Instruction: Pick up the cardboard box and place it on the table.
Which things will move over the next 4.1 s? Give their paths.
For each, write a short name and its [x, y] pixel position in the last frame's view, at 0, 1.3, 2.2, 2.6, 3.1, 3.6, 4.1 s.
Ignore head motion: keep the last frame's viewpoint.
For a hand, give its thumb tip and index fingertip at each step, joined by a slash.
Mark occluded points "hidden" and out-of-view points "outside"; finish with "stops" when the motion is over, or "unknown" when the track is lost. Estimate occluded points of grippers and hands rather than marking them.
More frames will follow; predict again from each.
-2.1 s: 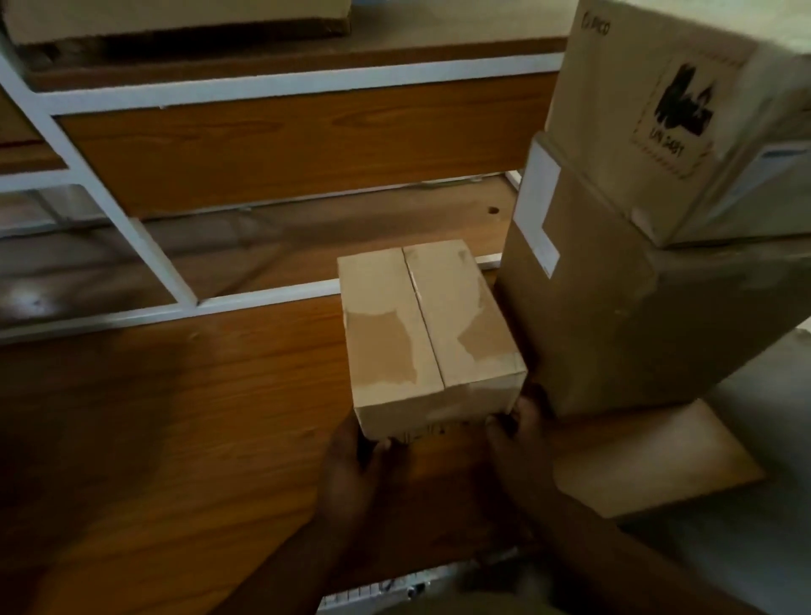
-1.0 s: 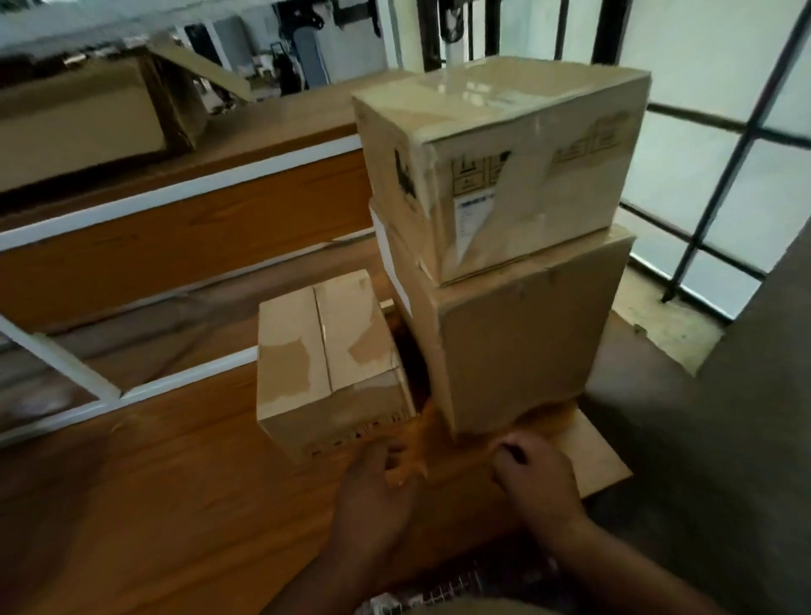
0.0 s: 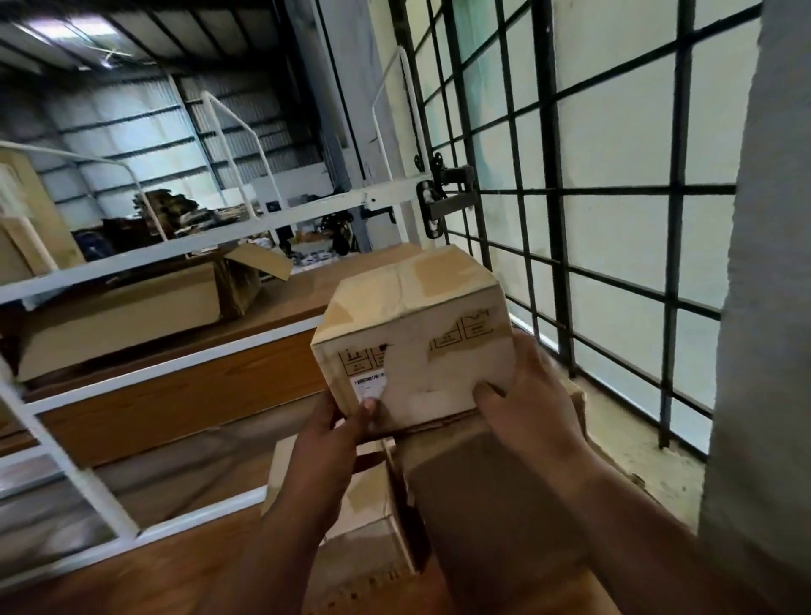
printed cardboard box with torn label: [416, 342] [314, 450] [302, 463] stops
large brown cardboard box with white labels: [494, 507] [494, 507] [478, 445] [499, 440] [479, 352] [287, 236] outside
left hand: [368, 399]/[358, 377] [261, 564]/[259, 553] [424, 547]/[442, 564] [437, 499]/[461, 511] [404, 423]/[444, 432] [99, 394]/[201, 373] outside
right hand: [481, 383]/[498, 332] [349, 543]/[391, 485] unknown

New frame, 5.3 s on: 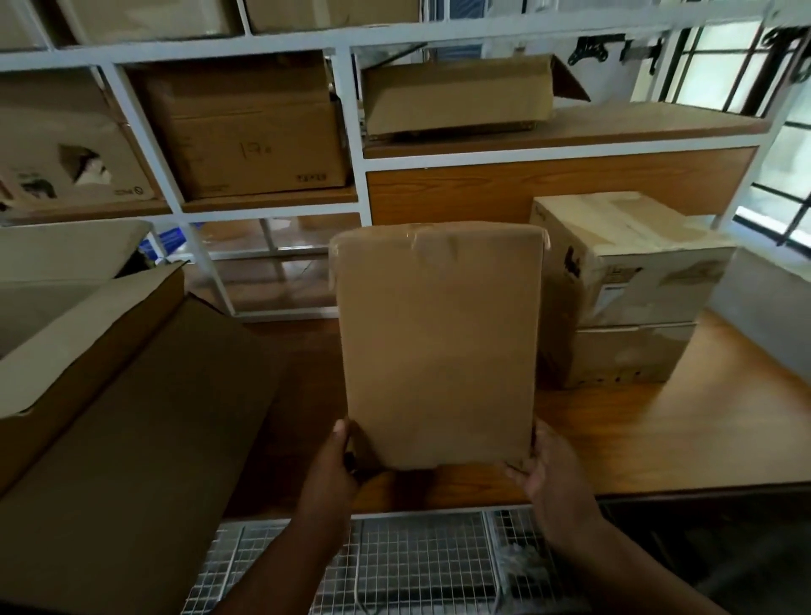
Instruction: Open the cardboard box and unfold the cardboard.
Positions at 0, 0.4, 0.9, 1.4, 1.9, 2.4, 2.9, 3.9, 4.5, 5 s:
large brown cardboard box with white labels: [438, 345] [441, 329] [443, 369] [443, 320] [453, 382] [455, 378] [450, 382] [450, 370] [416, 367] [446, 354]
left hand: [342, 423]/[361, 416] [344, 402]/[341, 353] [412, 471]/[386, 443] [395, 420]/[365, 376] [378, 371]/[340, 338] [398, 352]/[356, 313] [319, 345]/[330, 365] [382, 433]/[382, 395] [432, 412]/[441, 423] [390, 381]/[384, 384]
right hand: [536, 430]/[520, 417] [529, 386]/[536, 344] [491, 464]/[506, 439] [501, 418]/[524, 381] [526, 368]/[559, 346] [521, 345]/[547, 318] [599, 346]/[563, 378] [339, 367]/[348, 359] [508, 375]/[470, 362] [450, 353]/[457, 347]

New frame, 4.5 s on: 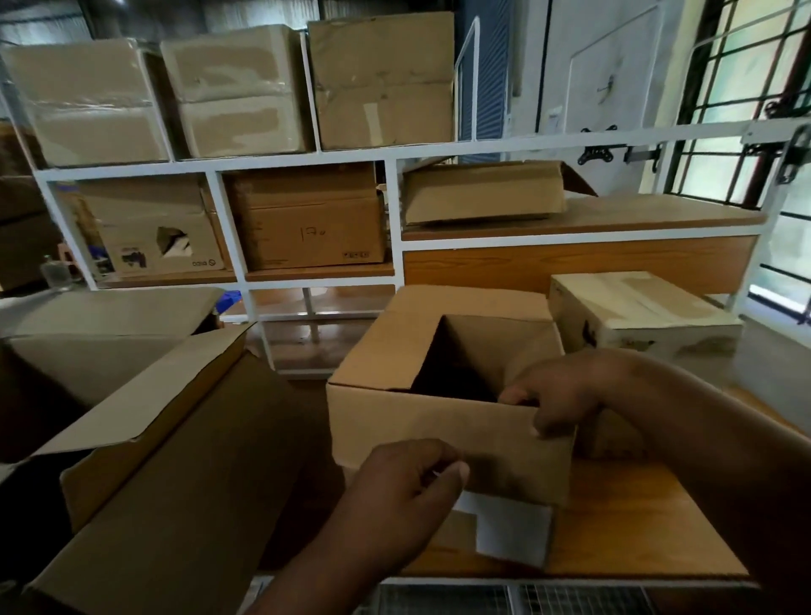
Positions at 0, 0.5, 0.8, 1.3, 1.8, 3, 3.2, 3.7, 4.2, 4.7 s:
large brown cardboard box with white labels: [450, 418] [478, 408] [472, 410] [443, 416] [455, 405] [488, 397] [480, 409] [460, 411] [487, 401] [506, 290]
left hand: [465, 456]/[472, 468] [428, 429]/[422, 433] [398, 439]/[371, 412] [379, 455]/[356, 416] [518, 387]/[497, 374] [578, 431]/[588, 420] [420, 411]/[434, 448] [363, 366]/[351, 396] [369, 337]/[372, 350] [319, 181]/[323, 200]
right hand: [531, 432]/[496, 419] [479, 408]/[485, 405] [405, 408]/[418, 372] [337, 429]/[320, 393] [560, 410]/[557, 396] [610, 434]/[611, 423] [597, 408]/[588, 411] [575, 376]/[571, 394] [604, 350]/[594, 366] [688, 157]/[656, 171]

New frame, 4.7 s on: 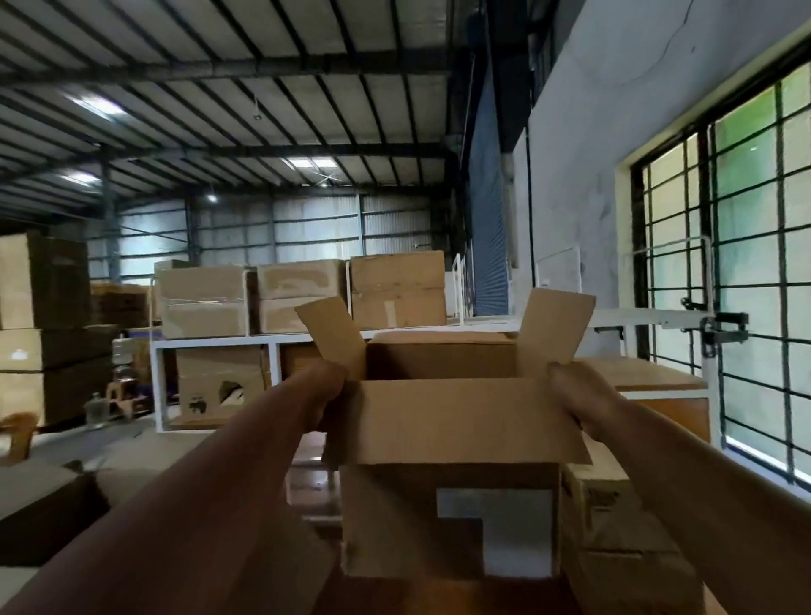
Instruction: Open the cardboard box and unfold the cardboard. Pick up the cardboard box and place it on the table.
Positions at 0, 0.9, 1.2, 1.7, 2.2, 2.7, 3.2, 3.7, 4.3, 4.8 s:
large brown cardboard box with white labels: [450, 444] [245, 392] [176, 403] [172, 453] [175, 529] [146, 529] [243, 467] stops
left hand: [351, 376]/[352, 385] [4, 318]/[12, 328] outside outside outside outside outside/[3, 608] outside outside/[559, 586] [604, 543]/[564, 483]
right hand: [552, 367]/[538, 373] [213, 313]/[234, 318] [114, 324]/[126, 325] [111, 383]/[119, 390] [120, 520]/[116, 537] [34, 572]/[57, 563] outside/[96, 603] outside outside [595, 534]/[612, 523]

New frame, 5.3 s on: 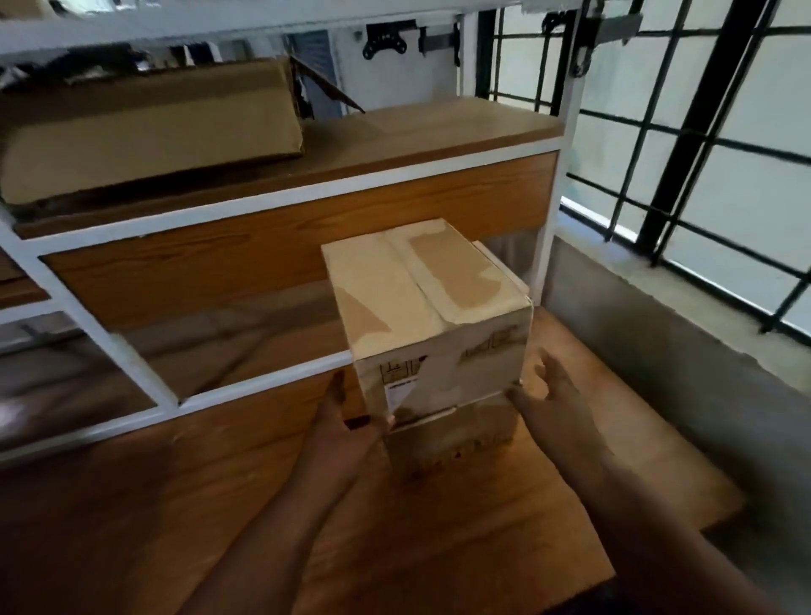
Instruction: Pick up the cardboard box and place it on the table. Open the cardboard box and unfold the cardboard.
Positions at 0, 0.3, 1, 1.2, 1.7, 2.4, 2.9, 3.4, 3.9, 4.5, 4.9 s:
printed cardboard box with torn label: [428, 317] [419, 320] [236, 438] [219, 500] [217, 509] [189, 583] [215, 550] [239, 614] [225, 607] [193, 593] outside
left hand: [395, 409]/[347, 361] [390, 409]/[378, 384] [168, 557]/[152, 532] outside outside outside outside outside outside outside outside
right hand: [506, 381]/[537, 345] [494, 379]/[492, 345] [315, 496]/[307, 446] [286, 582]/[295, 538] outside/[269, 571] outside/[286, 565] [274, 597]/[304, 541] outside/[203, 541] outside/[158, 566] outside/[182, 559] outside

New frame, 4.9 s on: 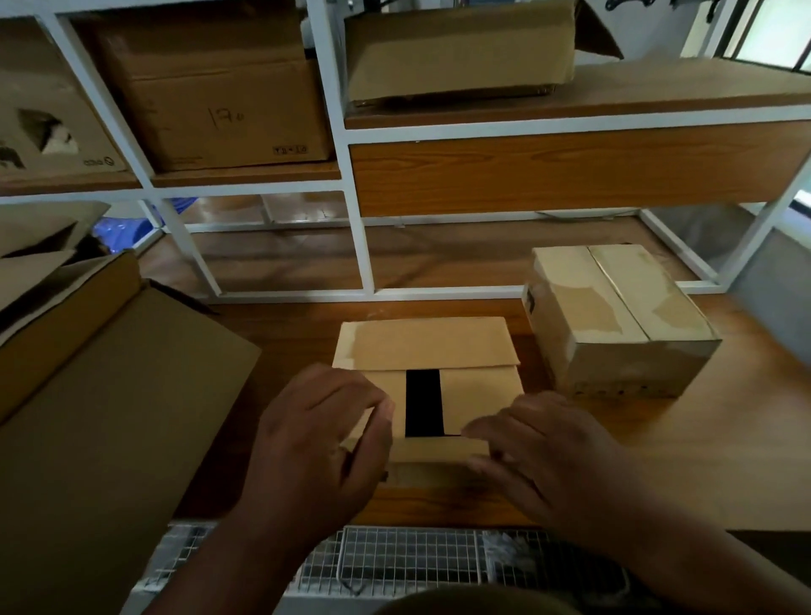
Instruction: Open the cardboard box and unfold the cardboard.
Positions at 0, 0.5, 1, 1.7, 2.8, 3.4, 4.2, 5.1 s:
printed cardboard box with torn label: [428, 399] [426, 405] [420, 409] [424, 395] [468, 384] [452, 384] [382, 390] [412, 385]
left hand: [383, 402]/[385, 409] [408, 443]/[400, 441] [398, 392]/[384, 381] [407, 341]/[390, 311] [579, 432]/[553, 395] [416, 443]/[405, 428] [306, 457]/[311, 435] [311, 392]/[313, 428]
right hand: [472, 457]/[464, 432] [484, 429]/[508, 454] [464, 376]/[471, 366] [437, 329]/[462, 301] [568, 463]/[574, 468] [472, 431]/[457, 431] [242, 453]/[255, 380] [523, 389]/[511, 401]

